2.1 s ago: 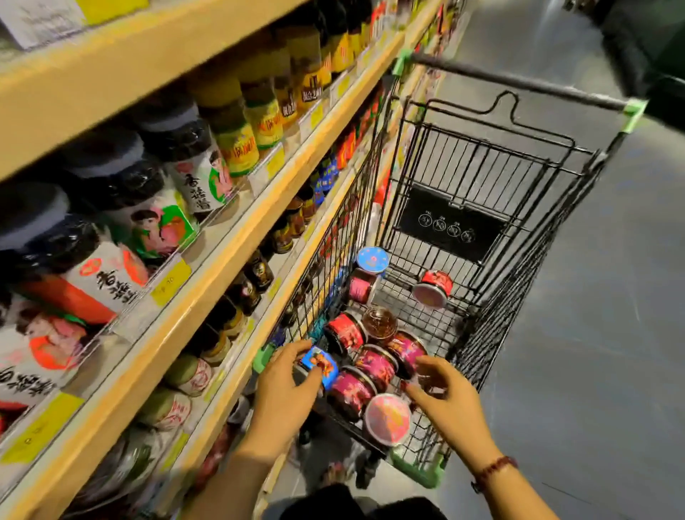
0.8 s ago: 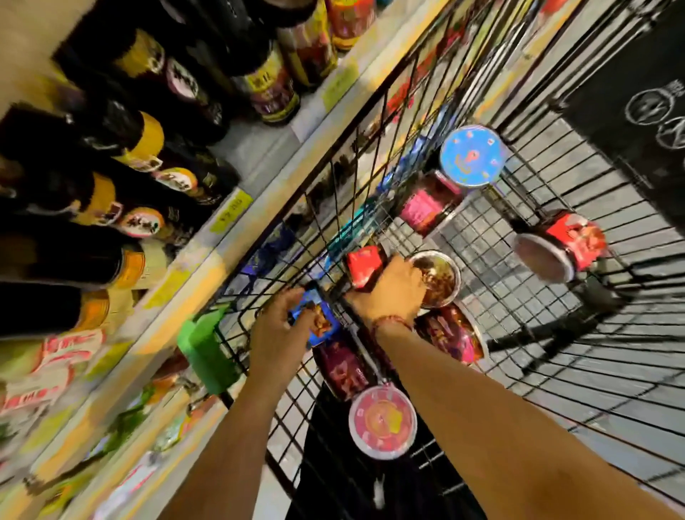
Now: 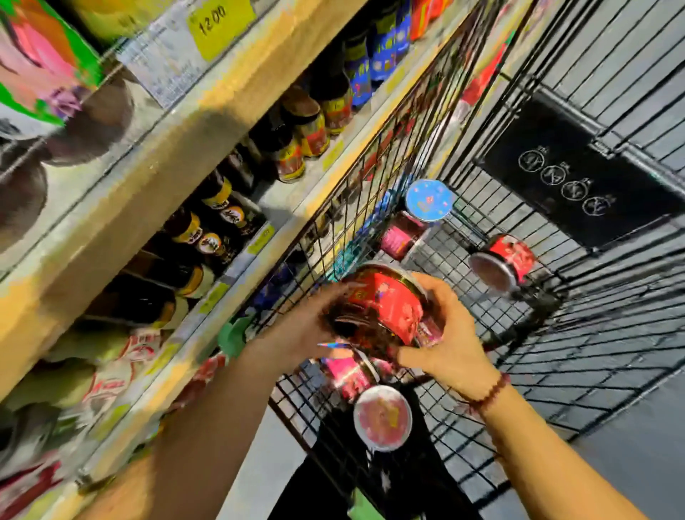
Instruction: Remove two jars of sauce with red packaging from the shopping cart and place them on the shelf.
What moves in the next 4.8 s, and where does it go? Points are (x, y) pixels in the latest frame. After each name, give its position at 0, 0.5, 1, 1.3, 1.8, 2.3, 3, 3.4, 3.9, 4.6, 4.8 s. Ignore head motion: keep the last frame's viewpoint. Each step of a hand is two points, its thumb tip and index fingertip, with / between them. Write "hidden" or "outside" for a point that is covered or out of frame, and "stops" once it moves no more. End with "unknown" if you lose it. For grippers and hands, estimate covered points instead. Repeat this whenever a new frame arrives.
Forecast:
red-label sauce jar: (380, 309) (417, 296) (420, 269) (415, 275) (417, 262) (402, 272) (317, 369) outside hidden hidden hidden
red-label sauce jar: (503, 264) (503, 264) (502, 255) (504, 262) (477, 280) (477, 276) (487, 332) outside hidden hidden hidden
left hand: (350, 285)/(361, 298) (416, 281)/(425, 282) (431, 244)/(414, 261) (423, 250)/(406, 272) (423, 234)/(405, 262) (407, 249)/(388, 274) (280, 408)/(334, 332) unknown
right hand: (388, 349)/(404, 282) (463, 292)/(459, 257) (518, 247)/(531, 245) (506, 258)/(522, 256) (465, 280)/(497, 273) (459, 279)/(481, 275) (548, 401)/(486, 315) unknown

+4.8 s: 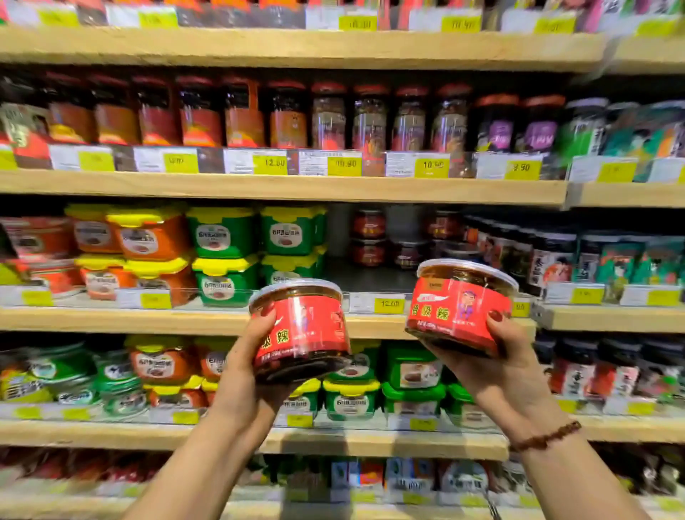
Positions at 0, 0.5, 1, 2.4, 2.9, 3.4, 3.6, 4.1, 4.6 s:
red-label sauce jar: (301, 330) (303, 294) (300, 276) (302, 259) (340, 240) (371, 237) (370, 241) (362, 239) (367, 236)
red-label sauce jar: (460, 307) (395, 239) (364, 264) (364, 276) (364, 269) stops
left hand: (283, 326)/(297, 309) (291, 283)/(293, 279) (289, 264)/(286, 263) (287, 250)/(289, 249) (342, 235)/(333, 227) (374, 242)/(363, 224) (366, 242)/(360, 224) (356, 255)/(351, 244) (359, 252)/(352, 242)
right hand: (487, 323)/(449, 291) (401, 242)/(393, 237) (356, 268)/(360, 254) (371, 281)/(353, 260) (368, 270)/(358, 235) (370, 262)/(381, 228) (369, 265)/(383, 229) (364, 265)/(371, 240) (365, 260)/(374, 240)

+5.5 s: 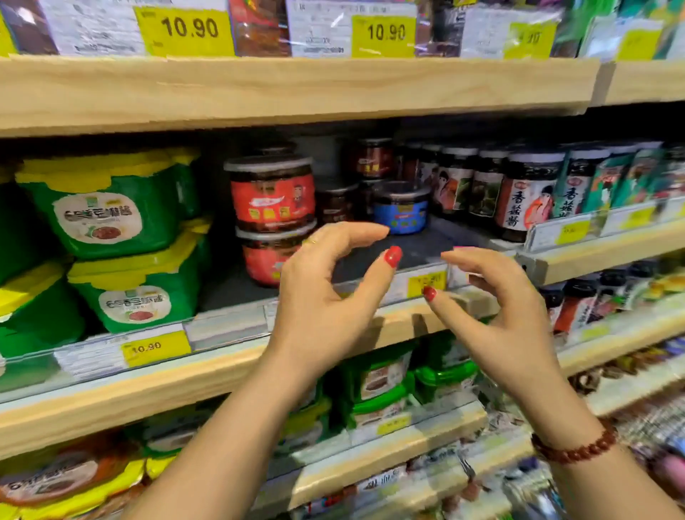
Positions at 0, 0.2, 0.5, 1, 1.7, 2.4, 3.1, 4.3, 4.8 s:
left hand: (393, 248)/(391, 231) (514, 317)/(515, 305) outside outside (675, 480)/outside (672, 497)/(673, 490) (665, 484)/(676, 472) outside outside
right hand: (427, 292)/(435, 258) (537, 366)/(545, 333) outside outside outside outside outside outside outside

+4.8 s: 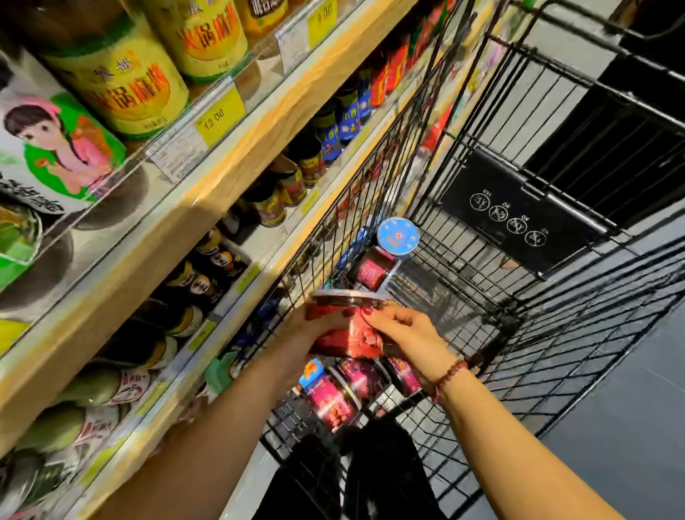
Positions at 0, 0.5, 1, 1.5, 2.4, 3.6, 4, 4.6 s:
red-label sauce jar: (347, 324) (309, 339) (303, 364) (294, 359) (248, 389) hidden hidden hidden
red-label sauce jar: (386, 323) (386, 323) (382, 322) (377, 316) (373, 364) hidden hidden hidden
left hand: (348, 324)/(343, 304) (311, 329)/(307, 330) (305, 353)/(298, 350) (296, 351)/(293, 348) (246, 391)/(263, 339) unknown
right hand: (358, 312)/(370, 327) (391, 321)/(402, 323) (359, 305)/(398, 302) (371, 296)/(387, 302) (385, 425)/(389, 341) unknown

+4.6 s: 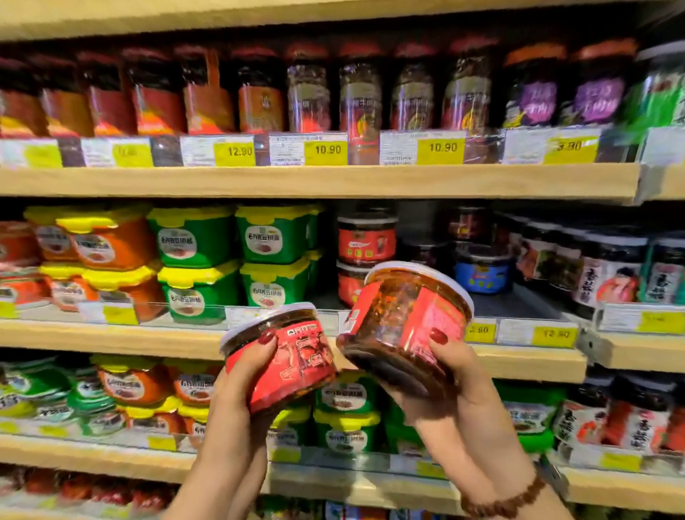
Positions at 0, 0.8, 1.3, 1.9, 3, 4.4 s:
red-label sauce jar: (279, 356) (236, 295) (251, 292) (242, 302) (292, 269) (353, 247)
red-label sauce jar: (406, 326) (352, 280) (349, 276) (341, 287) (335, 283) (335, 283)
left hand: (268, 334)/(283, 324) (231, 282)/(241, 269) (243, 285)/(254, 273) (239, 292)/(244, 282) (291, 259)/(297, 251) (340, 247)/(338, 221)
right hand: (430, 359)/(382, 315) (327, 294)/(400, 261) (327, 283)/(398, 267) (349, 293)/(356, 259) (366, 250)/(359, 260) (363, 239)/(364, 231)

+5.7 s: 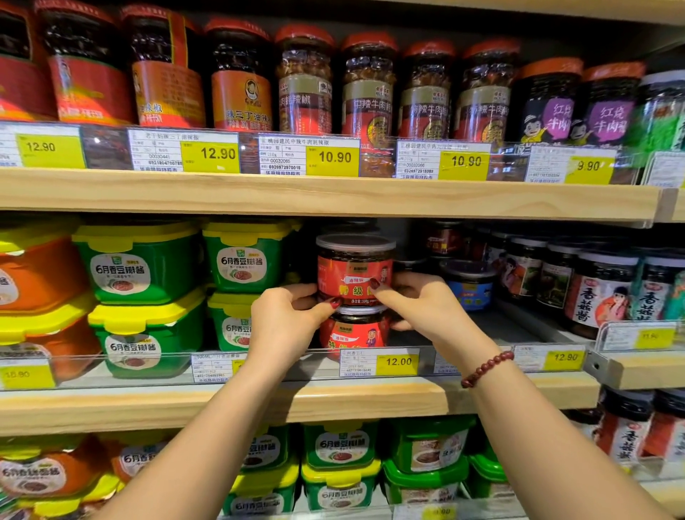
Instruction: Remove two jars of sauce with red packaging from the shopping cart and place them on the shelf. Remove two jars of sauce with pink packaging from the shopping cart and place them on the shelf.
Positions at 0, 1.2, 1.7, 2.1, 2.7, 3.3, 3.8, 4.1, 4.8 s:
left hand: (333, 302)/(320, 287) (477, 392)/(479, 352) outside outside outside outside outside outside outside
right hand: (371, 288)/(375, 278) (507, 424)/(514, 385) outside outside outside outside outside outside outside

